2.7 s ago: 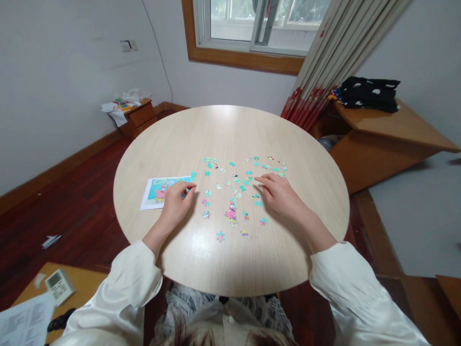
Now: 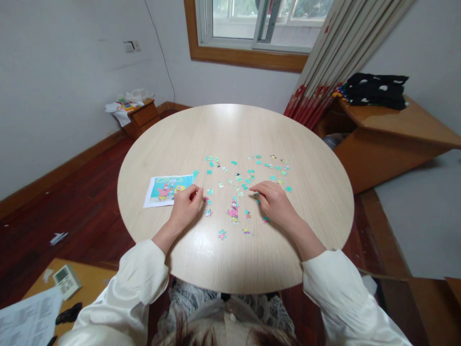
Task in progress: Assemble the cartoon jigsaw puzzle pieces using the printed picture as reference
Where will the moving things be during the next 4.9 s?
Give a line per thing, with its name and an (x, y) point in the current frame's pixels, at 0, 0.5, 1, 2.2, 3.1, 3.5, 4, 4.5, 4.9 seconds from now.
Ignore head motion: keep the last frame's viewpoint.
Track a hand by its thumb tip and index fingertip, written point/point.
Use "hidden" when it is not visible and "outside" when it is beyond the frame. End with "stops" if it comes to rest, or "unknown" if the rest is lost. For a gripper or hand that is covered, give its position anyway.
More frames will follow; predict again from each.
teal and pink puzzle piece: (266, 219) (266, 219) (266, 219) (266, 219) (266, 219) (266, 219) (263, 219) (243, 202) (234, 200)
left hand: (201, 190)/(198, 201) (197, 188)/(195, 199) (199, 189)/(199, 195) (206, 200)/(209, 202) (223, 237)/(224, 238) (223, 237)/(224, 238) (224, 233)/(225, 235) (234, 205)/(238, 203) (234, 201)/(231, 202)
right hand: (260, 193)/(248, 193) (260, 193)/(248, 193) (260, 193)/(248, 193) (256, 195)/(246, 196) (276, 213)/(269, 214) (265, 223)/(263, 220) (264, 219)/(259, 219) (249, 203)/(241, 205) (240, 200)/(231, 200)

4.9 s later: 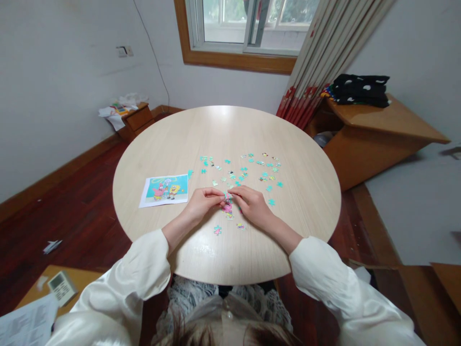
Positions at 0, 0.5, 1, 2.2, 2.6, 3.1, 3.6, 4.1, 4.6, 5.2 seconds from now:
left hand: (227, 197)/(224, 199) (222, 197)/(223, 199) (224, 197)/(223, 200) (221, 196)/(223, 201) (219, 202)/(227, 203) (224, 213)/(231, 204) (210, 205)/(222, 199) (213, 224)/(210, 231) (201, 220)/(193, 231) (202, 224)/(199, 231)
right hand: (233, 196)/(225, 196) (229, 200)/(224, 198) (229, 200)/(224, 198) (232, 202)/(228, 201) (231, 203)/(226, 201) (232, 203)/(227, 197) (238, 198)/(231, 190) (245, 221)/(241, 220) (242, 224)/(240, 224) (243, 221)/(242, 219)

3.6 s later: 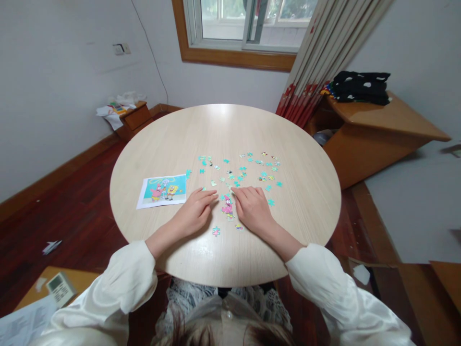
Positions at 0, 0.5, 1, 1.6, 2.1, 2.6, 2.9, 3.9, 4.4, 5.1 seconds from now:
left hand: (208, 205)/(221, 200) (211, 226)/(209, 232) (199, 221)/(191, 233) (200, 225)/(197, 233) (206, 226)/(203, 234) (210, 225)/(210, 231) (208, 228)/(209, 234) (198, 289)/(186, 296) (218, 275)/(203, 283) (226, 238)/(219, 246)
right hand: (237, 198)/(230, 190) (244, 222)/(239, 221) (240, 226)/(239, 225) (242, 222)/(241, 220) (245, 219)/(239, 213) (249, 218)/(240, 212) (249, 218)/(240, 212) (248, 222)/(238, 214) stops

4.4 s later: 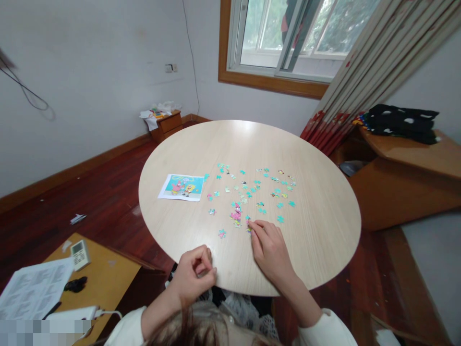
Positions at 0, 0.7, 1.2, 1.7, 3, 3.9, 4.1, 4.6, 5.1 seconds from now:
left hand: (218, 270)/(203, 273) (230, 238)/(223, 244) (218, 206)/(209, 216) (208, 208)/(206, 211) (212, 213)/(214, 213) (213, 215)/(214, 215) (213, 216)/(215, 215) (214, 215)/(216, 216) (218, 213)/(218, 213)
right hand: (255, 233)/(246, 222) (257, 233)/(248, 223) (257, 231)/(249, 222) (242, 231)/(236, 230) (222, 236)/(221, 232) (223, 236)/(222, 232) (224, 236)/(222, 232) (224, 235)/(223, 231) (228, 229)/(225, 223)

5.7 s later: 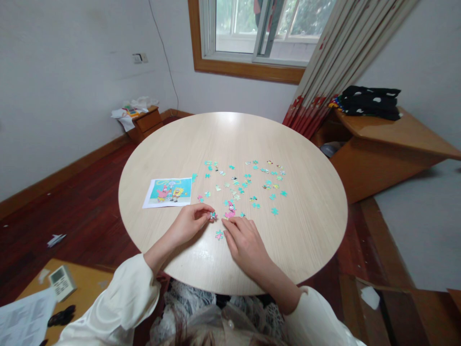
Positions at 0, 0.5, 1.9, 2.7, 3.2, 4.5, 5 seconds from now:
teal, white and pink patterned puzzle piece: (213, 215) (212, 211) (226, 206) (226, 207) (226, 208) (226, 207) (234, 213)
left hand: (210, 216)/(215, 214) (210, 210)/(213, 209) (224, 207)/(226, 208) (224, 207)/(226, 209) (224, 208)/(226, 209) (223, 208)/(225, 208) (232, 211)/(234, 211)
right hand: (226, 230)/(220, 222) (238, 226)/(231, 217) (247, 220)/(239, 212) (246, 221)/(239, 213) (246, 220)/(240, 213) (246, 221)/(239, 213) (238, 219)/(231, 214)

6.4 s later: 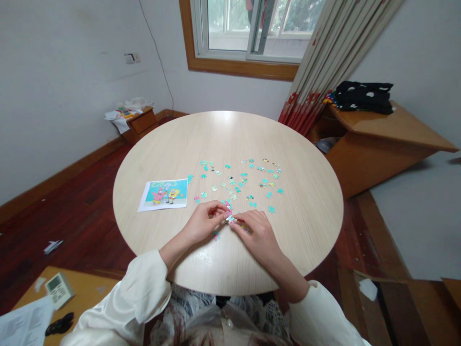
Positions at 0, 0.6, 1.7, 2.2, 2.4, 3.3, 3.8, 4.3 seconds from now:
teal, white and pink patterned puzzle piece: (230, 219) (231, 219) (212, 215) stops
left hand: (231, 214)/(230, 214) (229, 220)/(230, 217) (212, 218)/(211, 217) stops
right hand: (232, 222)/(230, 220) (232, 222)/(233, 222) (259, 207)/(255, 209) (253, 208)/(249, 210) stops

